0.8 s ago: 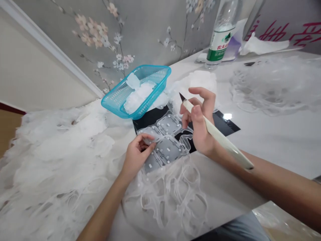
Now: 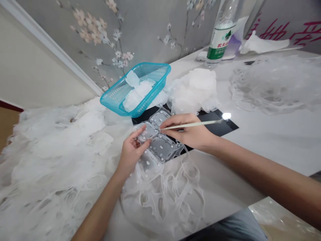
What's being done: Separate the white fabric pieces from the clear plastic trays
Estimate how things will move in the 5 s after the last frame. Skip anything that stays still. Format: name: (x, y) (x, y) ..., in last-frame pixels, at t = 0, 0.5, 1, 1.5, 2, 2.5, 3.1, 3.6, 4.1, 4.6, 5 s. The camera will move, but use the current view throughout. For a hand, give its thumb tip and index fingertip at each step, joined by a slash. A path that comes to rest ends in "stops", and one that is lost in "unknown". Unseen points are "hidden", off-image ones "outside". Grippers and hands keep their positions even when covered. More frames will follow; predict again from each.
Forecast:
white craft knife: (193, 125) (187, 134) (189, 134) (184, 141) (178, 154) (184, 149) (188, 144) (190, 139) (219, 109) (177, 149) (185, 148)
translucent dotted fabric sheet: (160, 144) (161, 146) (160, 147) (160, 148) (158, 150) (158, 149) (160, 147) (161, 146) (162, 144) (160, 153) (159, 155)
left hand: (153, 140)/(146, 125) (150, 139)/(147, 125) (153, 141)/(150, 130) (153, 143)/(153, 131) (155, 145)/(155, 132) (155, 145)/(155, 133) (155, 144)/(154, 132) (154, 145)/(153, 133) (152, 141)/(146, 128) (155, 146)/(150, 130) (156, 147)/(152, 133)
right hand: (162, 131)/(161, 131) (163, 136)/(160, 138) (163, 138)/(159, 140) (162, 141)/(159, 145) (160, 150)/(160, 150) (162, 150)/(162, 149) (167, 145)/(166, 146) (169, 137)/(169, 142) (174, 117)/(175, 118) (161, 146)/(153, 140) (161, 138)/(158, 139)

